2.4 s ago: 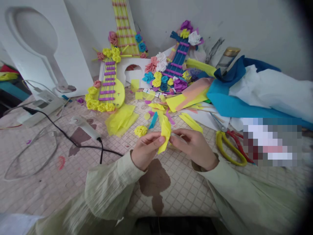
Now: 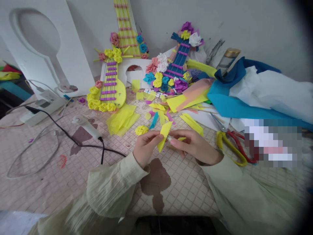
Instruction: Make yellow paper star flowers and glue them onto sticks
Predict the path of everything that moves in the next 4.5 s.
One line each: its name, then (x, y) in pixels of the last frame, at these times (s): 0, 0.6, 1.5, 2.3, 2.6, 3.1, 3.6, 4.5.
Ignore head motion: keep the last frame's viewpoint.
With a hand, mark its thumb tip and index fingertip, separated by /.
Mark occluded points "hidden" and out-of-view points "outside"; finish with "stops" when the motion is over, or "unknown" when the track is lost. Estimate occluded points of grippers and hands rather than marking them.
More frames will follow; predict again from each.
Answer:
red and yellow scissors: (230, 142) (230, 142) (230, 141) (237, 134) (240, 131) (233, 134) (251, 138) (205, 152)
left hand: (164, 136)/(167, 137) (163, 135)/(164, 136) (164, 140)/(162, 140) (167, 142)/(165, 142) (165, 143)/(163, 143) (164, 143)/(162, 144) (160, 139)/(159, 141) (158, 139)/(155, 141)
right hand: (171, 142)/(167, 139) (168, 141)/(169, 145) (225, 143)/(229, 140) unknown

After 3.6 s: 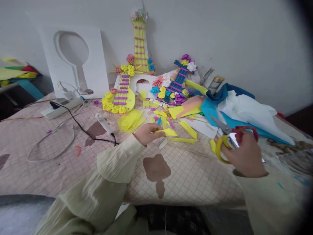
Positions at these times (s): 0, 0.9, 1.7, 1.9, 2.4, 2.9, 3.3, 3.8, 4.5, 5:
yellow paper star flower: (167, 132) (166, 133) (167, 135) (167, 134) (164, 126) (164, 125) (164, 125) (164, 125) (163, 123) (176, 141)
red and yellow scissors: (229, 136) (198, 144) (194, 145) (194, 145) (222, 148) (231, 158) (230, 151) (233, 153) stops
small white thread bundle: (163, 144) (163, 144) (163, 144) (163, 144) (163, 144) (163, 144) (163, 144) (163, 144) (161, 146) (175, 130)
left hand: (166, 134)/(164, 137) (164, 134)/(160, 138) (164, 136)/(162, 138) (164, 134)/(162, 137) (162, 128)/(161, 131) (163, 128)/(162, 131) (163, 128)/(162, 131) (163, 127)/(162, 130) (162, 126)/(161, 128) (172, 144)/(173, 144)
right hand: (219, 141)/(230, 134) (197, 148)/(191, 140) (191, 146)/(186, 141) (192, 146)/(188, 142) (219, 149)/(218, 142) (230, 157)/(233, 155) (230, 152)/(229, 148) (175, 149)/(174, 138) (167, 142)/(165, 143) (181, 128)/(179, 128)

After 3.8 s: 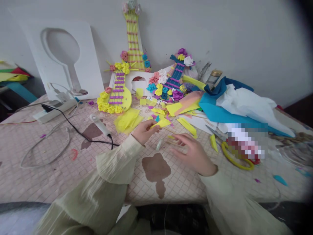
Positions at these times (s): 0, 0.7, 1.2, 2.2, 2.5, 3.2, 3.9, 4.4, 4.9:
yellow paper star flower: (162, 123) (160, 121) (175, 140) (176, 141) (176, 141) (178, 145) (164, 124) (160, 122) (167, 129)
small white thread bundle: (159, 146) (159, 145) (172, 128) (172, 129) (171, 128) (175, 124) (192, 122) (201, 121) (201, 121)
left hand: (160, 126)/(160, 128) (159, 124)/(159, 127) (170, 143)/(171, 142) (170, 142)/(172, 141) (170, 141)/(172, 139) (174, 146)/(176, 145) (164, 127)/(164, 129) (162, 125)/(161, 124) (168, 131)/(167, 131)
right hand: (174, 147)/(173, 137) (166, 141)/(163, 142) (179, 126)/(177, 126) (177, 128)/(175, 130) (181, 124)/(177, 127) (177, 131)/(178, 118) (199, 125)/(199, 118) (170, 124)/(167, 124) (170, 133)/(170, 134)

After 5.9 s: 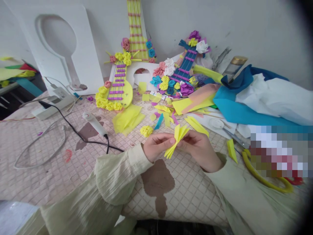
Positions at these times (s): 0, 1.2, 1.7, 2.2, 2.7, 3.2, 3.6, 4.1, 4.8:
yellow paper star flower: (176, 142) (176, 135) (177, 139) (175, 136) (173, 136) (173, 137) (174, 138) stops
left hand: (176, 141)/(180, 139) (174, 141)/(178, 138) (183, 149)/(185, 144) (178, 144)/(181, 142) (174, 139)/(178, 141) (177, 141)/(178, 140) (178, 141)/(179, 143) (179, 145)/(179, 143) (179, 145)/(181, 145)
right hand: (175, 144)/(177, 142) (181, 134)/(178, 133) (182, 135)/(179, 128) (183, 134)/(183, 126) (176, 150)/(180, 131) (180, 145)/(177, 133) (182, 144)/(177, 132) (179, 142)/(175, 133) (179, 140)/(177, 136)

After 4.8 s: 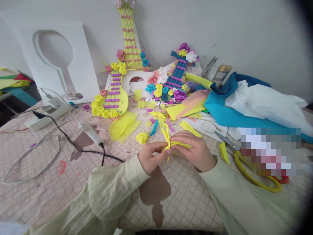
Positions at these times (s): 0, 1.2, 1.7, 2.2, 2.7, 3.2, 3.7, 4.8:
left hand: (172, 151)/(175, 151) (165, 150)/(167, 143) (166, 149)/(169, 143) (168, 150)/(169, 144) (167, 150)/(168, 146) stops
right hand: (172, 146)/(170, 142) (171, 147)/(168, 147) (172, 147)/(169, 145) (173, 147)/(170, 145) (172, 149)/(169, 147) (172, 149)/(170, 148) stops

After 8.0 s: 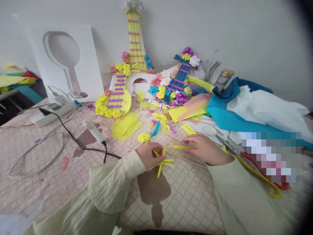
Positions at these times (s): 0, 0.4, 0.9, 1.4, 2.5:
folded yellow paper strip: (182, 148) (181, 140) (166, 144) stops
left hand: (166, 158)/(164, 153) (167, 147)/(167, 140) (165, 140)/(163, 147) (164, 139)/(163, 141) (167, 144)/(164, 146)
right hand: (183, 147)/(181, 143) (180, 142)/(178, 141) (170, 154)/(168, 158) (168, 156)/(163, 147) (172, 151)/(167, 153)

